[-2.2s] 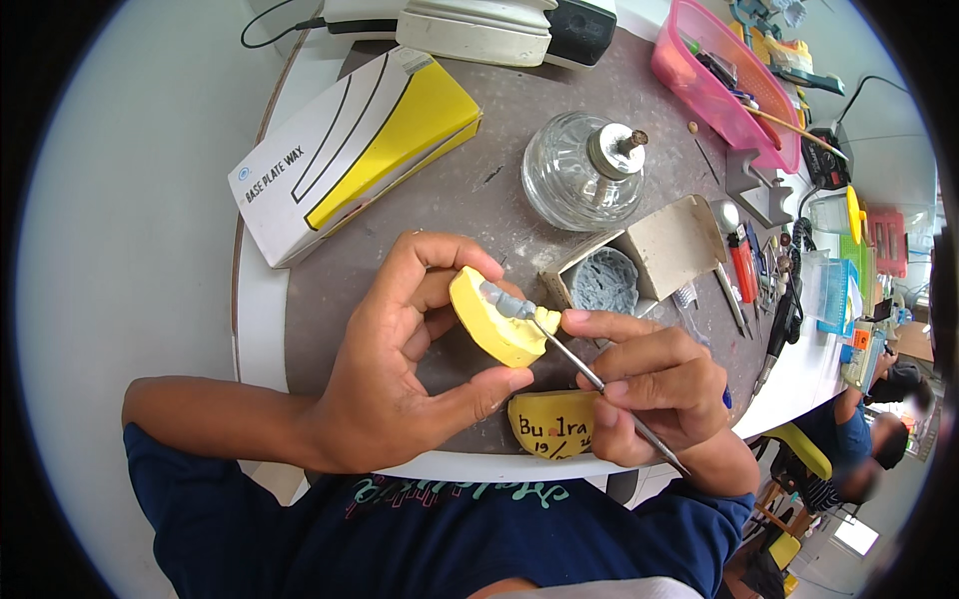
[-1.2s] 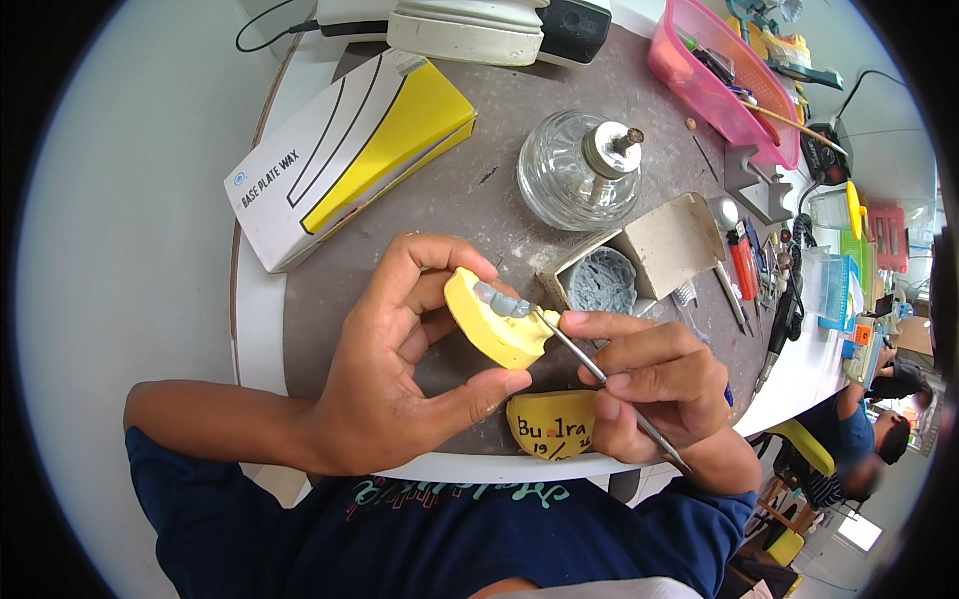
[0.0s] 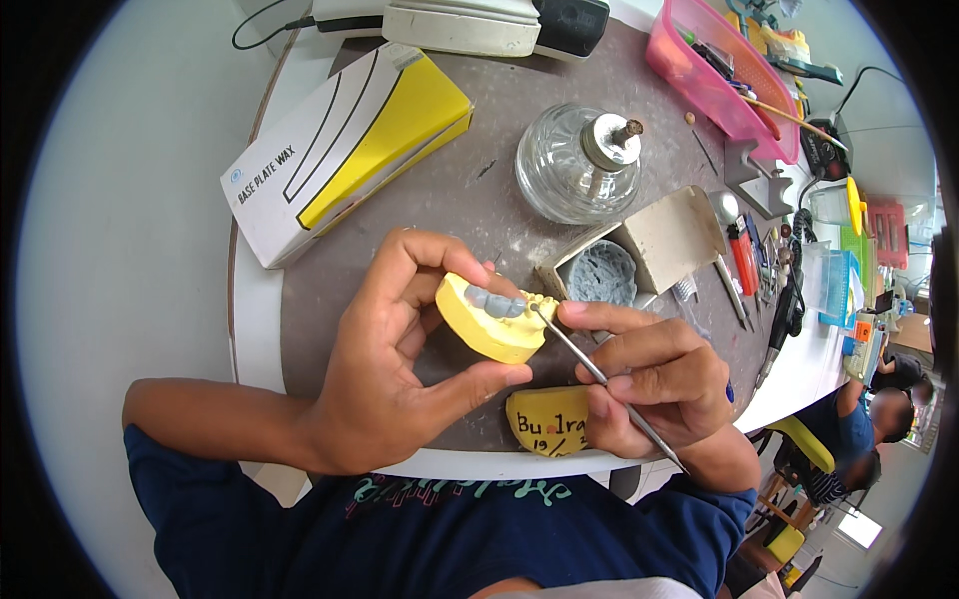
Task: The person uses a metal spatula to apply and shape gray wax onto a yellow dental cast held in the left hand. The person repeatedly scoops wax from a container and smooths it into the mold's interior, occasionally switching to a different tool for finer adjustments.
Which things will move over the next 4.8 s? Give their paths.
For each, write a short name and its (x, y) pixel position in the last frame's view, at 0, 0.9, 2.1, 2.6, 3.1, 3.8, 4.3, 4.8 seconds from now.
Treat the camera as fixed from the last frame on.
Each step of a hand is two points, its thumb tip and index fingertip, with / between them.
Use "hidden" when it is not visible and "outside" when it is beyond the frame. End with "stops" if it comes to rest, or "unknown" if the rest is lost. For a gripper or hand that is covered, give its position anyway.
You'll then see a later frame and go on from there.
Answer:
yellow dental cast with gray wax: (493, 317) (498, 315) (486, 297) (483, 287) (501, 303) stops
metal wax spatula: (610, 386) (604, 390) (754, 233) (738, 232) (628, 367) (611, 371) (608, 379) (607, 380)
left hand: (520, 381)/(481, 275) (518, 386)/(484, 269) (499, 364)/(489, 244) (492, 351)/(484, 204) (516, 375)/(486, 219) (516, 367)/(488, 220) (518, 371)/(493, 220) (520, 374)/(496, 224)
right hand: (574, 396)/(613, 379) (567, 395)/(601, 381) (737, 220)/(746, 212) (723, 218)/(734, 213) (605, 377)/(642, 358) (588, 376)/(616, 362) (584, 380)/(612, 367) (579, 388)/(610, 369)

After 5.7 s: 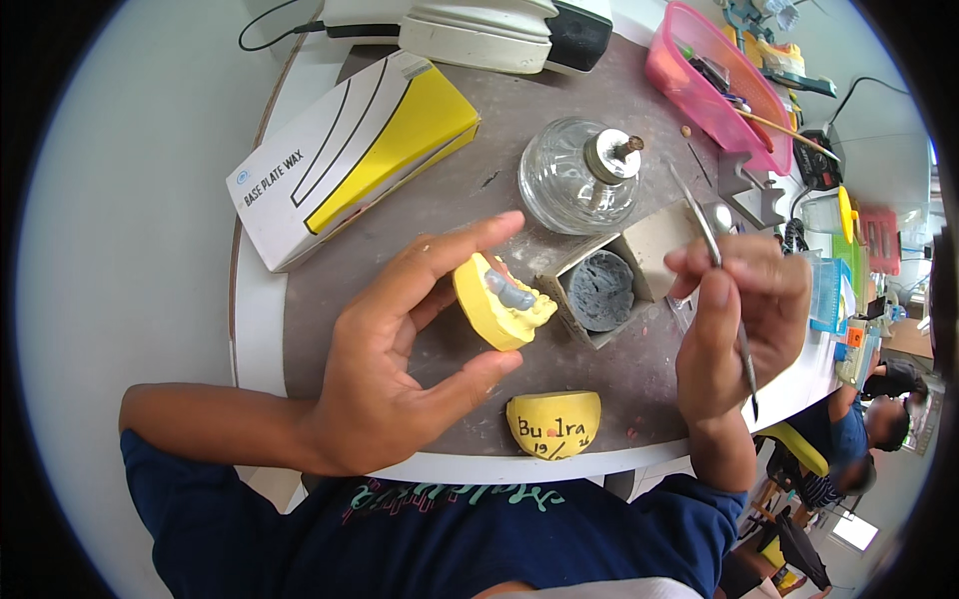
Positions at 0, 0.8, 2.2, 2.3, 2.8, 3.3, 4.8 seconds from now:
metal wax spatula: (721, 273) (701, 299) (610, 375) (610, 375) (617, 366) (608, 378) (706, 293)
left hand: (510, 363)/(501, 219) (504, 365)/(479, 238) stops
right hand: (697, 282)/(728, 269) (663, 307)/(705, 281) (582, 370)/(608, 361) (582, 369)/(609, 360) (587, 367)/(614, 351) (583, 373)/(607, 363) (669, 292)/(705, 271)

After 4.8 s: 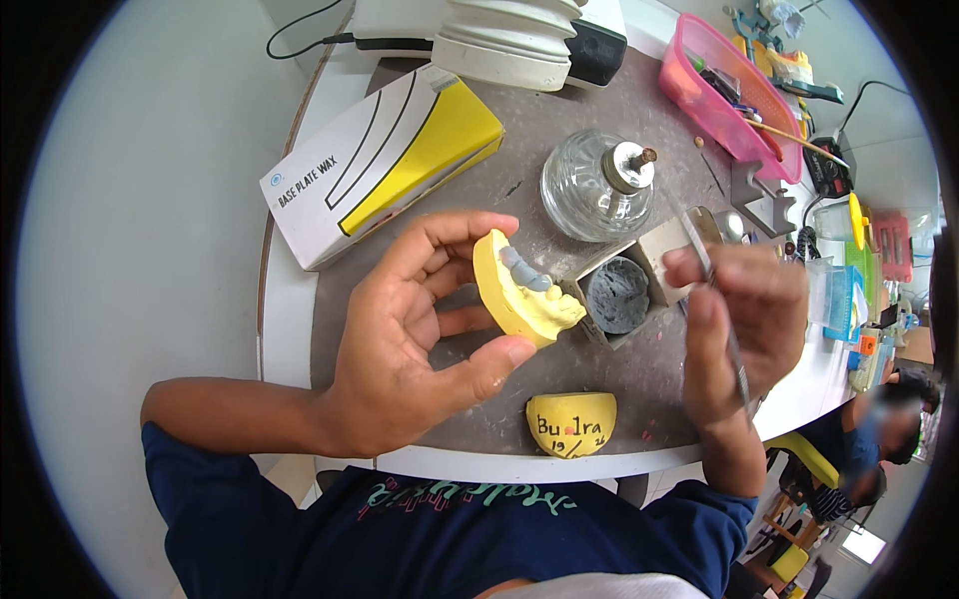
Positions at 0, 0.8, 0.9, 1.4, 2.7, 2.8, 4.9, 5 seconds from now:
yellow dental cast with gray wax: (524, 292) (524, 301) (524, 301) (524, 303) (522, 303) (522, 303) (517, 306) (510, 311)
metal wax spatula: (716, 297) (629, 372) (629, 374) (629, 376) (623, 385) (623, 385) (722, 312) (747, 282)
left hand: (521, 351)/(500, 223) (530, 361)/(492, 239) (530, 362)/(492, 240) (527, 364)/(492, 244) (528, 369)/(499, 253) (529, 369)/(499, 253) (487, 262)/(535, 232) (475, 257)/(535, 235)
right hand: (682, 296)/(716, 276) (605, 368)/(631, 362) (605, 370)/(632, 361) (605, 377)/(632, 368) (597, 386)/(628, 375) (598, 385)/(628, 375) (694, 313)/(724, 296) (727, 274)/(750, 265)

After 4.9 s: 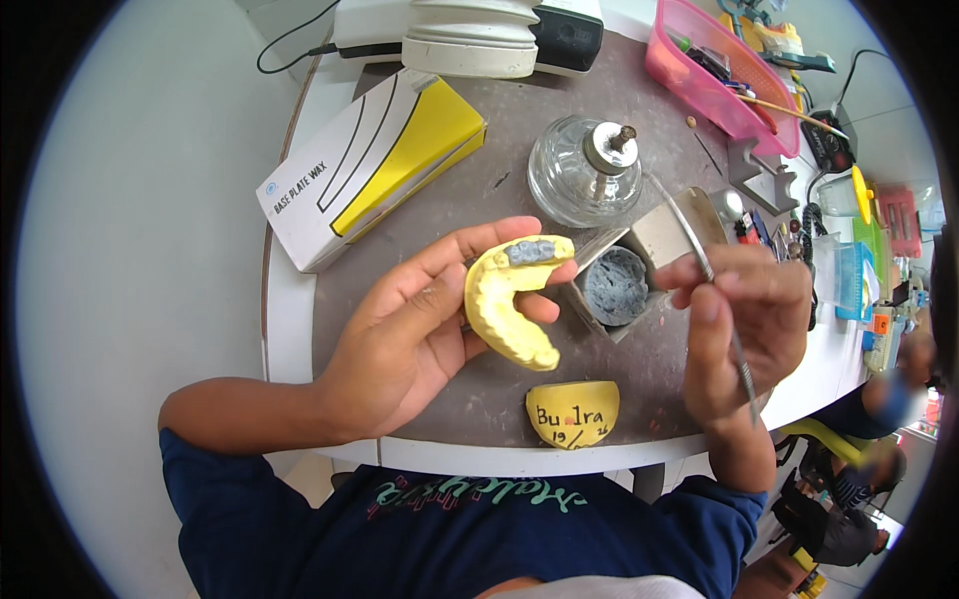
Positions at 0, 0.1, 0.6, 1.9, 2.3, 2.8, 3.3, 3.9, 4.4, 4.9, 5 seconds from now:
yellow dental cast with gray wax: (506, 298) (500, 303) (503, 297) (463, 373) (474, 368) (443, 364) (448, 376) (469, 392) stops
metal wax spatula: (716, 292) (742, 259) (730, 242) (689, 343) (681, 341) (760, 266) (681, 432) (581, 468) stops
left hand: (470, 256)/(523, 224) (459, 252)/(523, 227) (447, 235)/(514, 232) (486, 425)/(399, 312) (493, 416)/(415, 314) (469, 415)/(384, 309) (480, 424)/(394, 319) (494, 443)/(425, 330) (500, 442)/(431, 330) stops
right hand: (688, 295)/(717, 275) (721, 253)/(744, 241) (705, 229)/(725, 219) (659, 332)/(672, 324) (649, 331)/(662, 325) (733, 242)/(741, 238) (669, 438)/(696, 403) (557, 464)/(579, 461) stops

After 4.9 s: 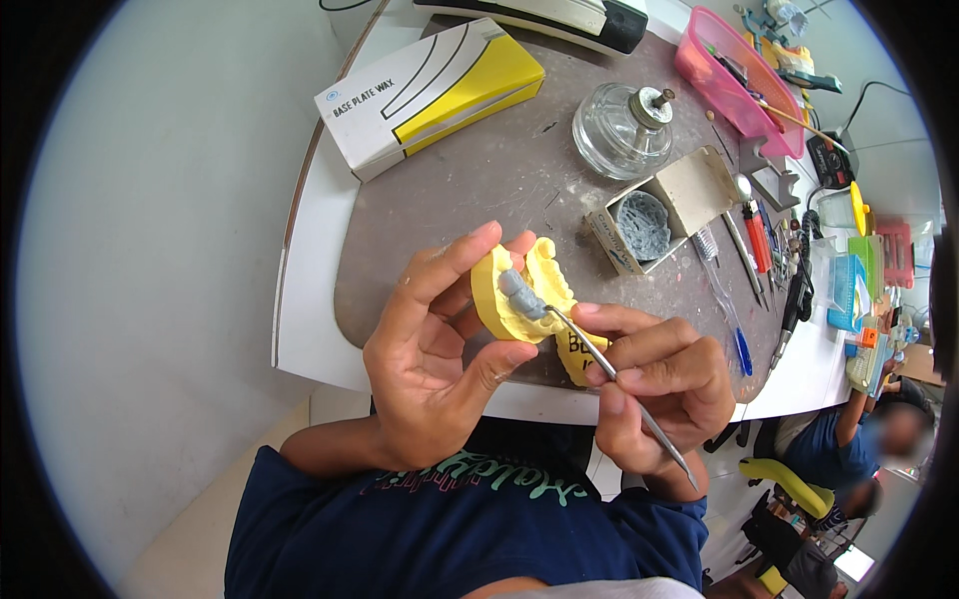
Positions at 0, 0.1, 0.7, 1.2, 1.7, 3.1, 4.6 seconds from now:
yellow dental cast with gray wax: (521, 291) (522, 290) (520, 289) (507, 294) (499, 286) (524, 310) (520, 300)
metal wax spatula: (623, 386) (623, 385) (623, 383) (781, 343) (759, 193) (591, 412) (830, 327)
left hand: (538, 355)/(491, 227) (535, 353)/(492, 224) (534, 352)/(488, 226) (527, 358)/(457, 223) (501, 344)/(444, 208) (543, 377)/(490, 244) (496, 356)/(478, 215)
right hand: (596, 383)/(625, 370) (593, 383)/(622, 371) (596, 383)/(624, 371) (746, 309)/(776, 296) (734, 160)/(738, 167) (551, 416)/(601, 413) (808, 315)/(816, 292)

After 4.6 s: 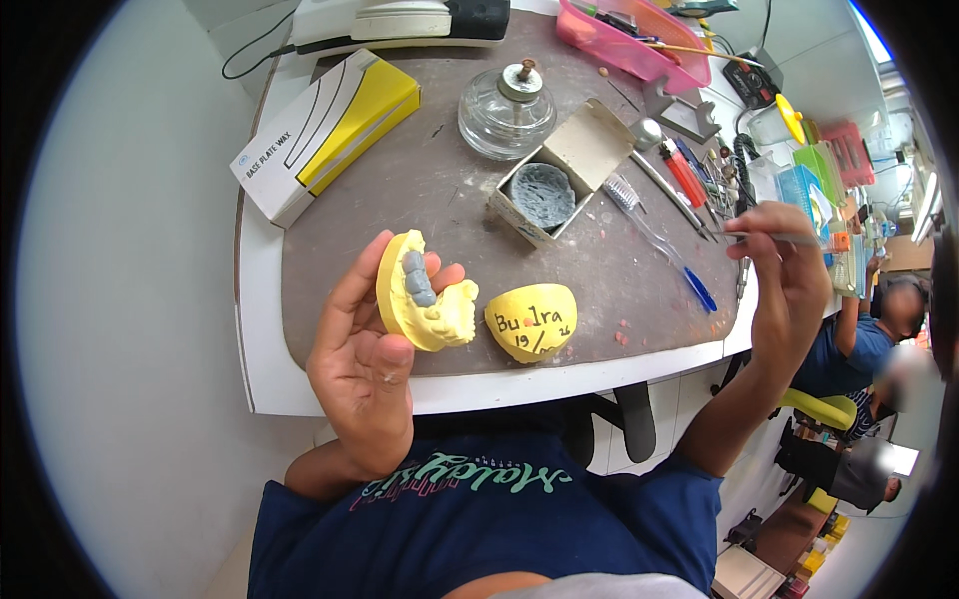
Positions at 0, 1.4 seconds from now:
metal wax spatula: (773, 237) (661, 212)
yellow dental cast labeled "Bu Ira": (530, 320) (569, 310)
left hand: (399, 348)/(376, 232) (372, 273)/(431, 227)
right hand: (746, 233)/(748, 207) (552, 357)/(579, 258)

